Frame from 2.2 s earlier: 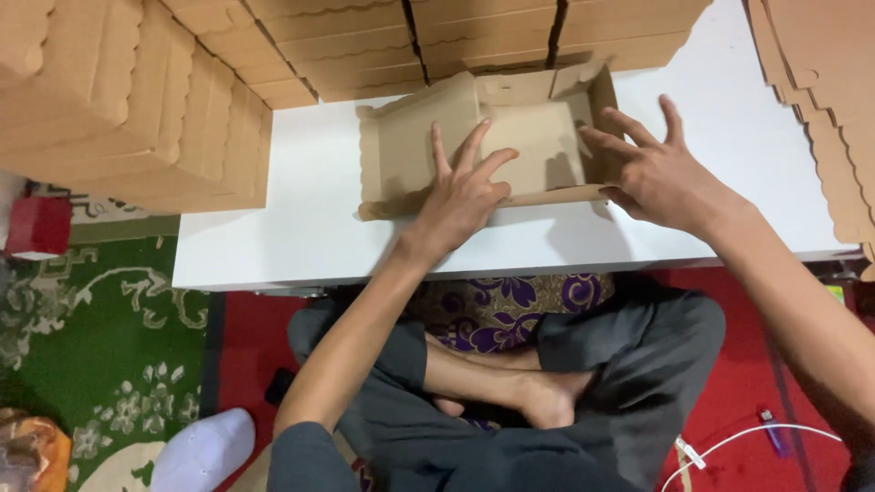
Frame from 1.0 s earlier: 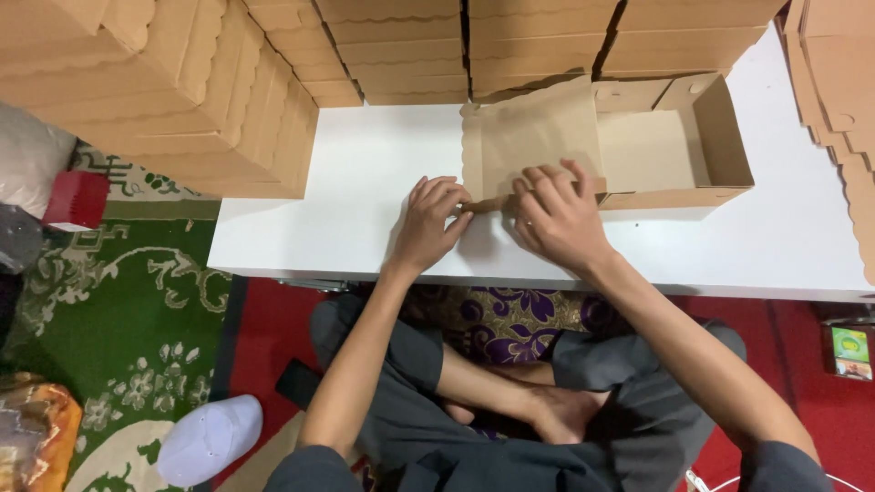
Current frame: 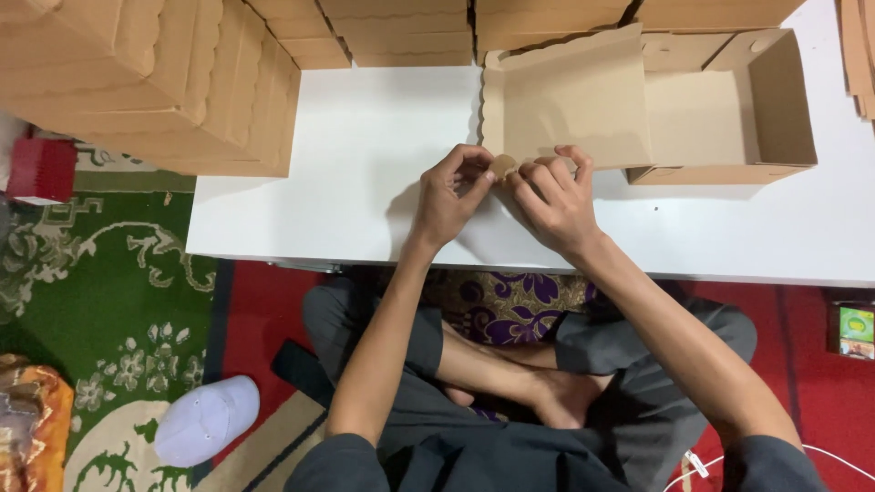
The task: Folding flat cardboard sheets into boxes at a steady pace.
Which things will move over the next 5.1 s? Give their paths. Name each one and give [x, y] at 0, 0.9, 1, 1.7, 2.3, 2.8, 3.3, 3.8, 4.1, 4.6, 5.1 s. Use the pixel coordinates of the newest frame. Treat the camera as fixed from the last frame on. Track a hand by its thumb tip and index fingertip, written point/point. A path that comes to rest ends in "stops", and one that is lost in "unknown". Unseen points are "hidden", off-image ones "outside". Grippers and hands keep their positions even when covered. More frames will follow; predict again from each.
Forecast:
brown cardboard box with scalloped lid: [645, 107] [641, 108] [642, 108] [645, 105] [646, 106] [646, 107] [644, 108] [645, 108] [640, 110] [634, 189] [604, 208]
left hand: [495, 172]/[494, 161] [491, 169]/[496, 168] [492, 170]/[495, 169] [496, 172]/[498, 169] [497, 173]/[501, 171] [507, 189]/[506, 171] [505, 182]/[505, 173] [501, 184]/[504, 180] [501, 197]/[502, 192] [604, 149]/[623, 147] [558, 279]/[556, 230]
right hand: [514, 173]/[515, 182] [506, 179]/[506, 184] [506, 178]/[504, 183] [506, 176]/[506, 181] [508, 174]/[510, 181] [503, 173]/[507, 173] [513, 179]/[510, 179] [516, 179]/[518, 182] [511, 187]/[517, 192] [568, 319]/[573, 323] [752, 277]/[726, 253]

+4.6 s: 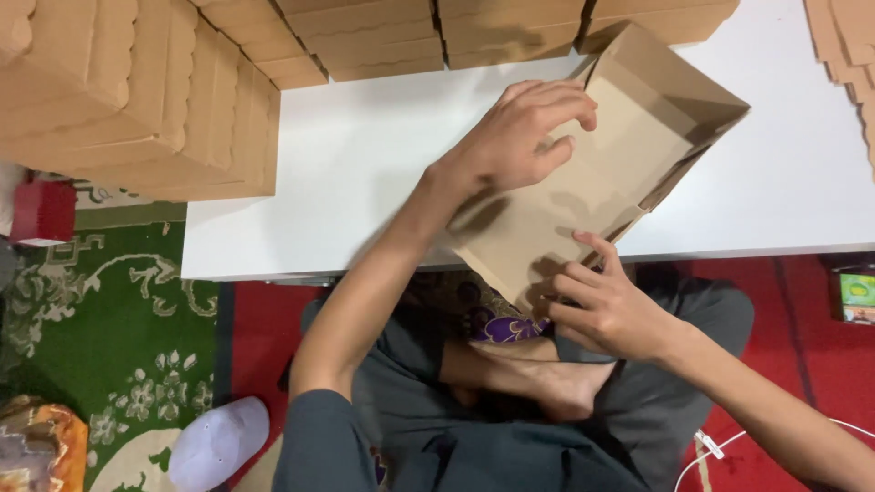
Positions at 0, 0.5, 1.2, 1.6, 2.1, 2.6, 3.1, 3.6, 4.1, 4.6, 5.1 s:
brown cardboard box with scalloped lid: [599, 175] [576, 197] [488, 146] [480, 148] [471, 152] stops
left hand: [565, 139]/[584, 135] [533, 271]/[530, 223] [515, 207]/[514, 181] [600, 164]/[598, 139] [591, 163]/[600, 162] [594, 170]/[608, 150] [593, 166]/[598, 169] [601, 162]/[604, 160] [607, 150]/[617, 147] [603, 157]/[616, 150] [607, 177]/[618, 165]
right hand: [549, 309]/[556, 313] [731, 251]/[703, 229] [647, 92]/[623, 83] [645, 163]/[630, 156] [625, 161]/[621, 159] [625, 162]/[616, 148] [625, 171]/[619, 157] [604, 178]/[608, 174] [626, 160]/[623, 167] [628, 157]/[625, 165] [617, 169]/[628, 158]

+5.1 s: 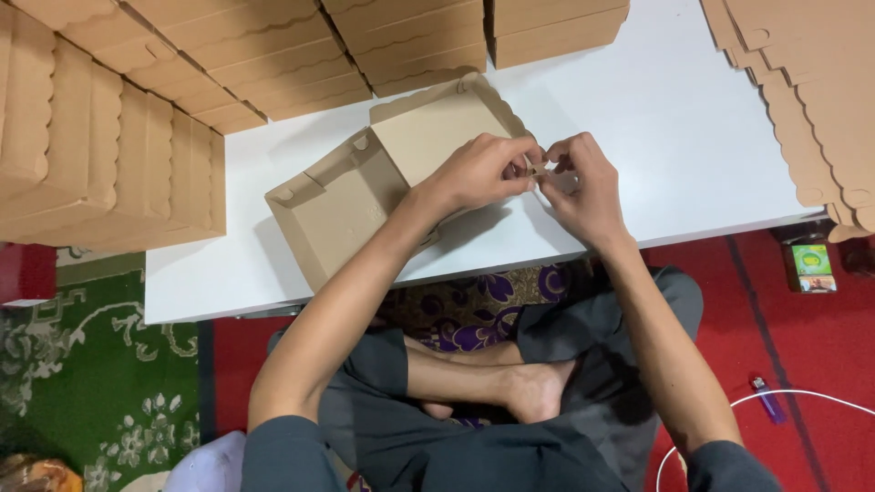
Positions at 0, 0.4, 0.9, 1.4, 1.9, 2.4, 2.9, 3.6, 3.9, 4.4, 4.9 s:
brown cardboard box with scalloped lid: [399, 175] [400, 173] [400, 179] [410, 188] [418, 208] [456, 194] [453, 149] [471, 172] [471, 173] [467, 166] [468, 157]
left hand: [529, 184]/[539, 171] [521, 182]/[531, 174] [521, 187]/[522, 189] [423, 67]/[418, 74] [407, 123]/[402, 121] [387, 151]/[382, 139] [375, 136]/[365, 104] [375, 155]/[383, 123] [386, 162]/[384, 131] [387, 159]/[376, 134] [385, 160]/[378, 137]
right hand: [544, 174]/[550, 163] [540, 176]/[538, 171] [535, 180]/[531, 181] [543, 174]/[525, 169] [503, 222]/[477, 207] [542, 160]/[546, 117] [524, 133]/[528, 77] [535, 120]/[527, 105] [514, 150]/[520, 99] [524, 162]/[527, 101] [526, 167]/[524, 103]

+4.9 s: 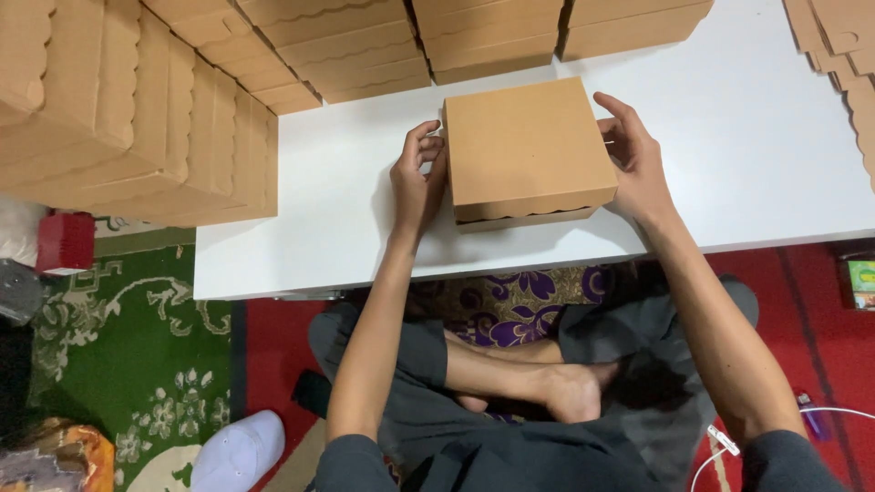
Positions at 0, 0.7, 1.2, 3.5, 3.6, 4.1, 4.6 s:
brown cardboard box with scalloped lid: [528, 150] [519, 128] [515, 127] hidden hidden hidden hidden
left hand: [440, 150]/[434, 125] [452, 153]/[435, 111] [457, 158]/[435, 111] outside outside [809, 161]/[830, 148] [796, 154]/[814, 142]
right hand: [589, 164]/[594, 98] [589, 146]/[592, 98] [583, 149]/[591, 98] outside outside outside outside

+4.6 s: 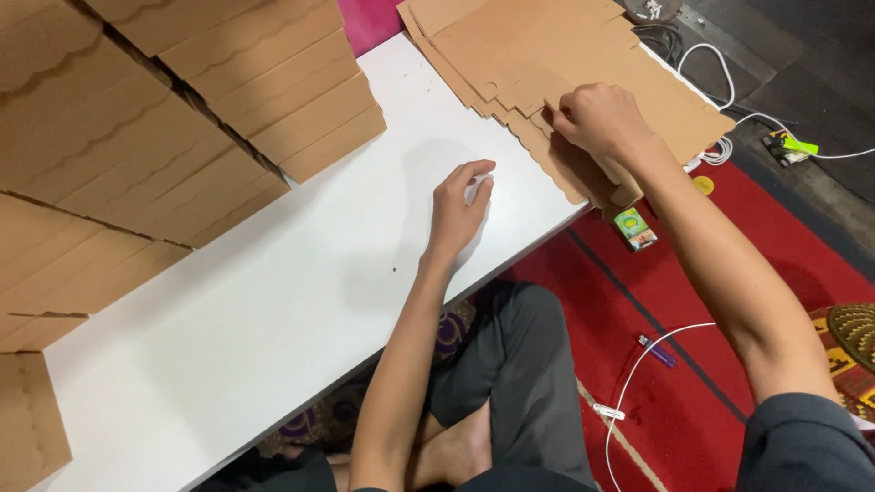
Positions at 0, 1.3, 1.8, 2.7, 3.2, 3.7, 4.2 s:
flat die-cut cardboard sheet: [574, 68] hidden hidden [536, 163] [543, 162] [533, 151] [450, 201]
pile of flat cardboard sheets: [558, 85] [533, 123] [535, 130] [589, 131] [589, 131] [589, 131] [584, 115]
left hand: [487, 180]/[495, 165] [586, 150]/[569, 138] [567, 166]/[538, 140] [465, 161]/[455, 145] [468, 168]/[440, 148] [465, 152]/[440, 126] [356, 213]/[351, 180]

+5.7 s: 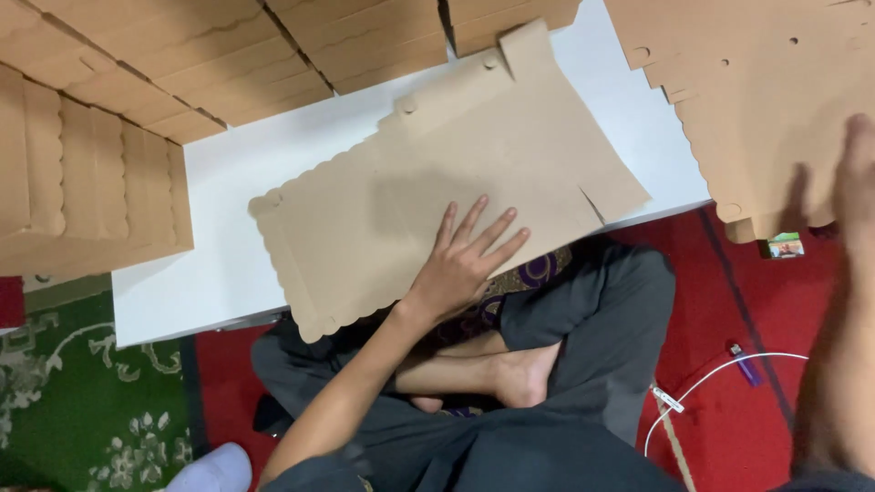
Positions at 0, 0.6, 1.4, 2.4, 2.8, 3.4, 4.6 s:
flat die-cut cardboard sheet: [444, 184] [460, 167] [469, 167] [464, 158] [466, 168] [465, 164] [461, 176]
pile of flat cardboard sheets: [759, 96] [772, 59] stops
left hand: [492, 260]/[530, 233] [431, 226]/[418, 177] [402, 234]/[380, 182] [400, 234]/[379, 178] [409, 222]/[393, 177] [360, 200]/[341, 163] [350, 205]/[330, 160]
right hand: [843, 118]/[851, 135] [549, 168]/[564, 121] [449, 196]/[449, 146] [611, 77]/[650, 51] [470, 158]/[494, 107] [506, 142]/[532, 90] [503, 118]/[524, 62]

